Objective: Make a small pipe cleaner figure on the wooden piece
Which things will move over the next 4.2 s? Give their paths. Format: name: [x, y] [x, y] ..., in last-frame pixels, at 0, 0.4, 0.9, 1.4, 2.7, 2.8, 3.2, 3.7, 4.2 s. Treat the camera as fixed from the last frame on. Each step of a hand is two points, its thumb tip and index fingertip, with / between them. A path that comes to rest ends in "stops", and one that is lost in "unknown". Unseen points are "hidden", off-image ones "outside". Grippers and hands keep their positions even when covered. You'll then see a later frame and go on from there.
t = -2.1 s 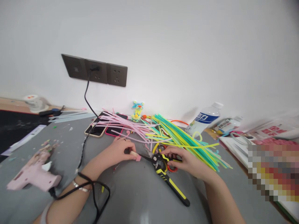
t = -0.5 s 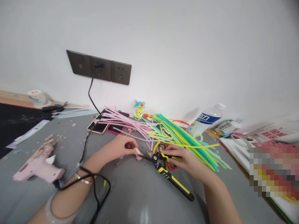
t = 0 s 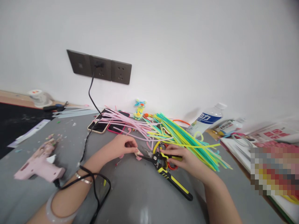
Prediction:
short pink pipe cleaner with curled ends: hidden hidden hidden hidden hidden hidden [125, 130] [127, 136] [129, 136]
left hand: [140, 150]/[136, 151] [139, 145]/[135, 150] [140, 151]/[137, 150] [139, 151]/[136, 152] [133, 137]/[131, 141] [131, 134]/[128, 139] [123, 128]/[123, 131] [123, 139]/[123, 141] [129, 137]/[128, 139]
right hand: [167, 159]/[158, 153] [166, 159]/[158, 153] [166, 159]/[158, 153] [166, 159]/[157, 153] [176, 142]/[170, 141] [176, 142]/[170, 142] [181, 139]/[175, 139] [184, 138]/[177, 135] [188, 135]/[181, 135]

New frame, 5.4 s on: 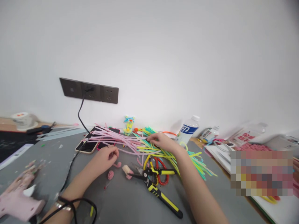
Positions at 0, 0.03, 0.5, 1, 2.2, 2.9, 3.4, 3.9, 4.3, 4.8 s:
bundle of green and yellow pipe cleaners: [174, 149] [174, 149] [173, 150] [173, 149] [181, 151] [181, 151] [177, 149] [176, 150] [182, 151] [182, 152]
left hand: [114, 156]/[116, 159] [114, 156]/[117, 159] [117, 152]/[120, 153] stops
right hand: [152, 141]/[147, 142] [152, 141]/[147, 142] [158, 146]/[152, 146] [159, 143]/[152, 144] [152, 141]/[154, 143] [155, 143]/[155, 143] [158, 135]/[155, 137] [158, 131]/[158, 136] [157, 139]/[157, 136] [149, 144]/[147, 146]

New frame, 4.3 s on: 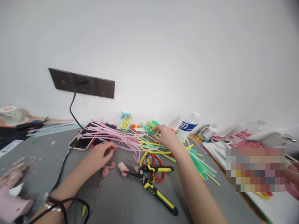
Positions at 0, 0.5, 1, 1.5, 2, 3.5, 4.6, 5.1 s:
bundle of pink pipe cleaners: [111, 134] [111, 134] [111, 134] [109, 136] [109, 140] stops
left hand: [114, 149]/[117, 150] [113, 149]/[116, 151] [112, 148]/[115, 149] [110, 148]/[115, 148] [112, 150]/[118, 142] [110, 150]/[112, 151] [110, 144]/[113, 143] [110, 144]/[114, 142]
right hand: [155, 136]/[154, 133] [146, 141]/[144, 143] [145, 135]/[145, 136] [140, 144]/[132, 143] [140, 145]/[131, 138] [149, 133]/[147, 133] [154, 127]/[151, 131] [162, 139]/[157, 139]

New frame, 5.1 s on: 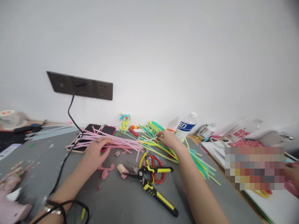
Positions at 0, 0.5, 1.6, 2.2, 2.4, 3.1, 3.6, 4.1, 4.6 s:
bundle of green and yellow pipe cleaners: [174, 149] [174, 149] [180, 147] [175, 148] [174, 150] [172, 149] [173, 150] [181, 151] [179, 151]
left hand: [109, 146]/[113, 144] [110, 146]/[113, 144] [109, 152]/[113, 141] stops
right hand: [161, 140]/[156, 140] [163, 132]/[160, 132] [157, 147]/[148, 137] [159, 135]/[162, 136] [156, 139]/[158, 142] [160, 136]/[157, 132] [158, 137]/[157, 137] [147, 146]/[142, 142] [142, 146]/[141, 146]

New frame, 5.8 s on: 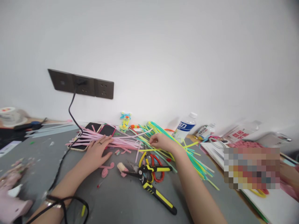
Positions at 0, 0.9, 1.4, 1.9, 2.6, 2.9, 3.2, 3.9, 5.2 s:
bundle of pink pipe cleaners: [109, 140] [109, 144] [102, 135] [96, 130] [104, 133] [104, 134] [103, 135] [104, 133] [106, 133]
bundle of green and yellow pipe cleaners: [178, 149] [174, 146] [172, 145] [174, 147] [175, 151] [175, 151] [175, 151] [174, 151] [180, 149]
left hand: [108, 151]/[114, 141] [104, 146]/[111, 142] [100, 139]/[106, 133] [93, 135]/[97, 131] [98, 137]/[104, 129] [99, 137]/[104, 130] [99, 137]/[105, 130] [100, 137]/[105, 131] [102, 137]/[105, 132]

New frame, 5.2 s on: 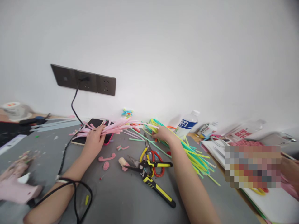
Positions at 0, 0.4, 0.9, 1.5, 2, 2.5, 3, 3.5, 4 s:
bundle of pink pipe cleaners: [108, 129] [109, 129] [109, 133] [110, 136] [111, 137] [107, 135] stops
bundle of green and yellow pipe cleaners: [181, 146] [175, 143] [172, 143] stops
short pale yellow pipe cleaner: hidden hidden [165, 116] [167, 106] [161, 107] [158, 109] [131, 133] [135, 138] [138, 140]
left hand: [104, 133]/[107, 128] [103, 133]/[107, 128] [105, 137]/[109, 130] [113, 140]/[111, 140] [114, 141]/[114, 132] [109, 138]/[110, 139] [122, 147]/[124, 138] [121, 148]/[119, 147] [124, 147]/[121, 149]
right hand: [153, 136]/[154, 136] [154, 124]/[156, 127] [162, 112]/[165, 115] [163, 108]/[165, 112] [157, 111]/[160, 114] [155, 112]/[157, 115] [132, 130]/[132, 131] [133, 138]/[134, 141] [128, 145]/[130, 146]

